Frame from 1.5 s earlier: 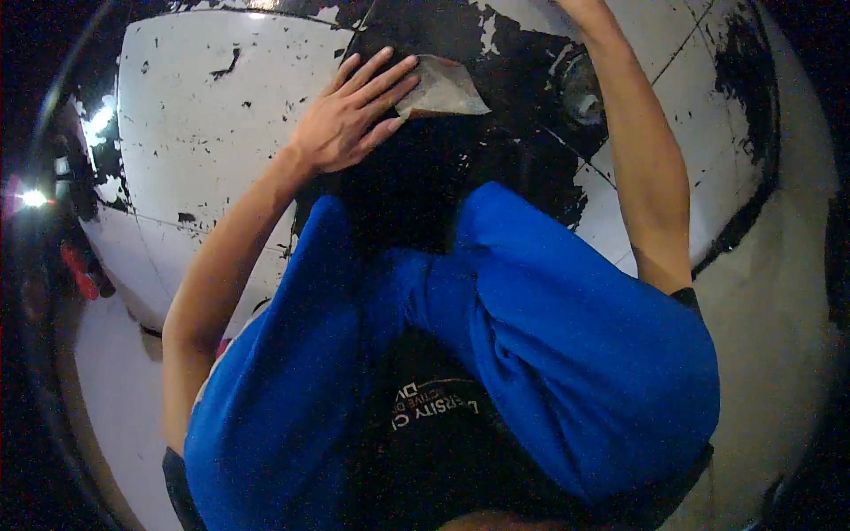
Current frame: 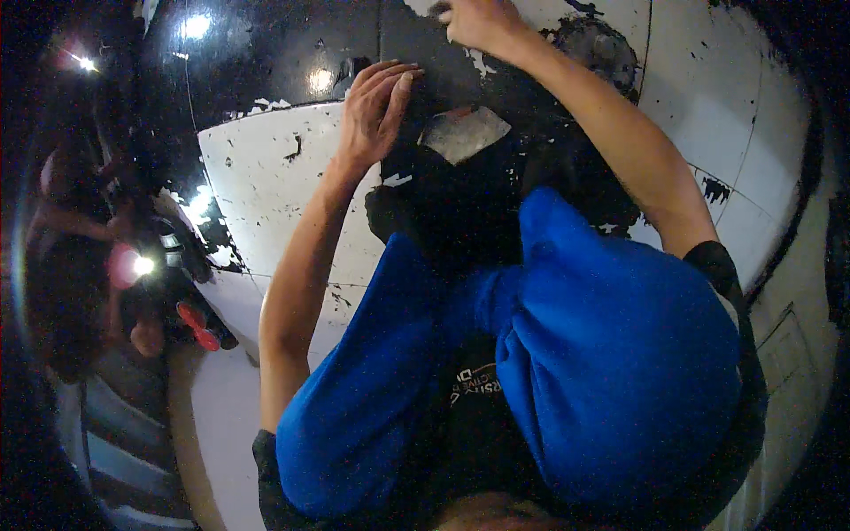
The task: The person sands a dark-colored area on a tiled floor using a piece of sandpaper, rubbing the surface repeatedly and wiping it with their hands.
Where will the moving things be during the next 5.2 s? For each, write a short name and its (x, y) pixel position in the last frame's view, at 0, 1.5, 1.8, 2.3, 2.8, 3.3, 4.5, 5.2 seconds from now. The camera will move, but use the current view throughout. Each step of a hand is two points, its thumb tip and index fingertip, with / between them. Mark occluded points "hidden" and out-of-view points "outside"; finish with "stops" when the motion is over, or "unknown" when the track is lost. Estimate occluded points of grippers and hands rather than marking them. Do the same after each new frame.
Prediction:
small gray sandpaper piece: (440, 11) (485, 32) (486, 32) (481, 32) (479, 23) (448, 6) outside outside
small black folded sandpaper piece: (353, 69) (420, 33) (419, 47) (416, 54) (386, 60) (349, 69) stops
left hand: (404, 75)/(417, 70) (423, 54)/(435, 26) (411, 61)/(426, 35) (414, 60)/(422, 39) (362, 53)/(377, 40) (350, 63)/(369, 54) (383, 96)/(387, 98) (392, 95)/(397, 106)
right hand: (448, 19)/(459, 8) (483, 28)/(495, 25) (482, 29)/(494, 26) (477, 34)/(489, 26) (473, 21)/(485, 10) (451, 15)/(458, 4) (448, 11)/outside (451, 3)/outside

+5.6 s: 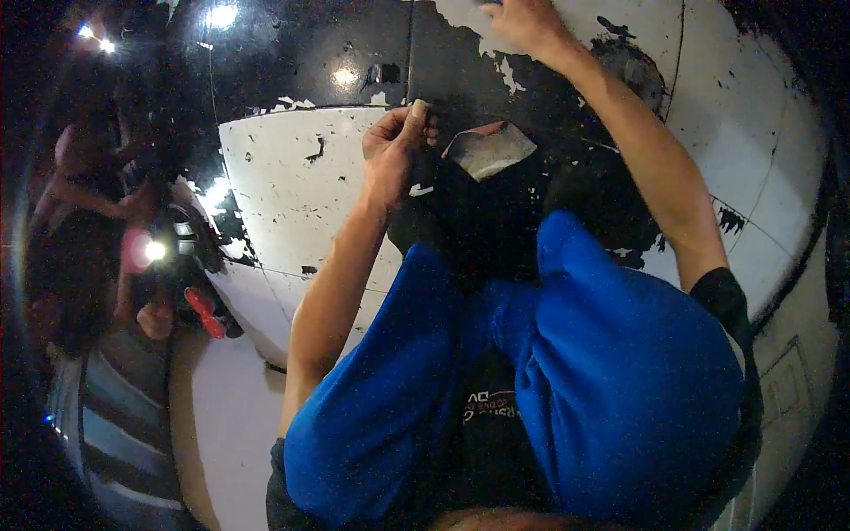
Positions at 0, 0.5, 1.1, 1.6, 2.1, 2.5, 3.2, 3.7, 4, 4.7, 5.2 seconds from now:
large worn sandpaper sheet: (490, 149) (490, 149) (490, 149) (490, 149) (490, 149) (490, 149) (490, 149) (490, 149) (490, 149) (490, 149) (508, 152)
small gray sandpaper piece: (489, 3) (518, 24) (552, 54) (550, 72) (547, 80) (549, 83) (545, 61) (547, 76) (540, 66) (518, 51) (493, 6)
small black folded sandpaper piece: (384, 73) (384, 73) (471, 43) (471, 45) (469, 46) (466, 47) (468, 39) (454, 36) (462, 32) (471, 36) (381, 71)
left hand: (423, 101)/(431, 110) (444, 91)/(434, 90) (460, 45)/(476, 24) (457, 43)/(477, 26) (460, 42)/(476, 25) (453, 44)/(465, 22) (462, 37)/(474, 24) (445, 32)/(453, 15) (450, 38)/(462, 24) (464, 55)/(461, 35) (502, 149)/(499, 125)
right hand: (493, 10)/outside (508, 3)/outside (540, 55)/(560, 51) (541, 72)/(559, 68) (539, 78)/(558, 74) (542, 80)/(559, 76) (536, 62)/(555, 56) (538, 75)/(555, 72) (533, 65)/(550, 63) (514, 50)/(531, 51) (486, 12)/(492, 7)

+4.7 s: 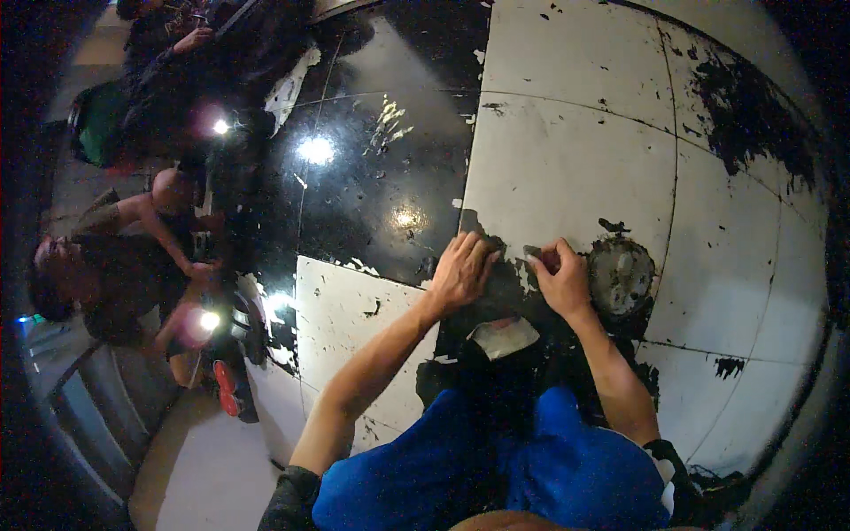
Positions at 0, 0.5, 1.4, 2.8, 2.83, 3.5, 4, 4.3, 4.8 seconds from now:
large worn sandpaper sheet: (503, 337) (514, 337) (469, 312) (512, 271) (512, 265) (484, 255) (466, 273) (528, 190) (524, 215)
small gray sandpaper piece: (533, 252) (518, 210) hidden hidden hidden hidden hidden hidden hidden
small black folded sandpaper piece: (493, 247) (426, 270) stops
left hand: (491, 255)/(490, 239) (512, 334)/(511, 315) (465, 320)/(460, 295) (458, 280)/(454, 264) (455, 285)/(451, 270) (418, 306)/(414, 291) (422, 308)/(418, 296) (414, 308)/(410, 295) (413, 305)/(410, 292)
right hand: (529, 252)/(543, 251) (513, 215)/(518, 210) (604, 229)/(607, 228) (480, 279)/(476, 237) (479, 274)/(476, 232) (454, 268)/(448, 234) (438, 289)/(429, 255) (491, 202)/(493, 163) (494, 222)/(495, 184)

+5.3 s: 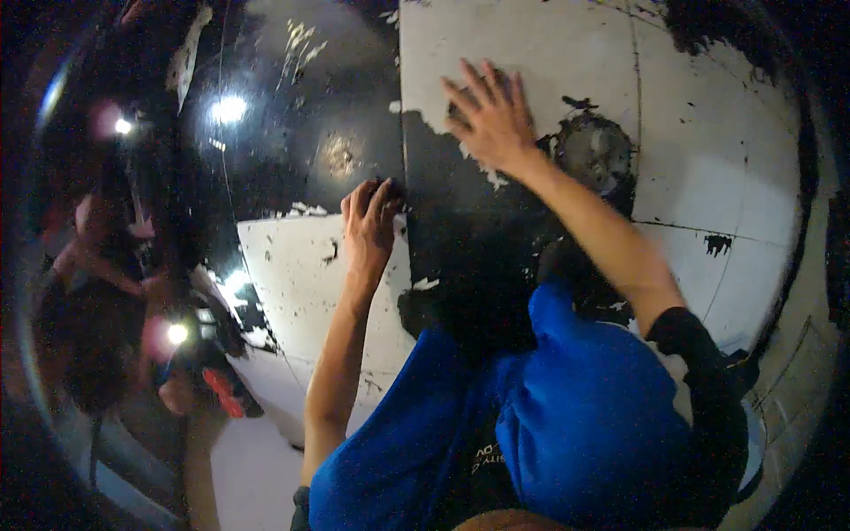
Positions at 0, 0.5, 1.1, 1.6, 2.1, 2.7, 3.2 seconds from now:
large worn sandpaper sheet: (486, 106) (481, 181) (430, 170) (447, 154) (445, 89) (455, 185) (538, 90)
small black folded sandpaper piece: (392, 190) (507, 92) (597, 37) stops
left hand: (388, 201)/(386, 175) (513, 107)/(498, 68) (358, 212)/(347, 192) (335, 303)/(323, 289) (315, 309)/(302, 294) (284, 381)/(267, 352) (243, 490)/(205, 458)
right hand: (446, 117)/(442, 76) (444, 196)/(434, 157) (418, 217)/(395, 182) (437, 193)/(408, 166) (417, 121)/(419, 97) (442, 222)/(418, 191) (495, 102)/(501, 71)

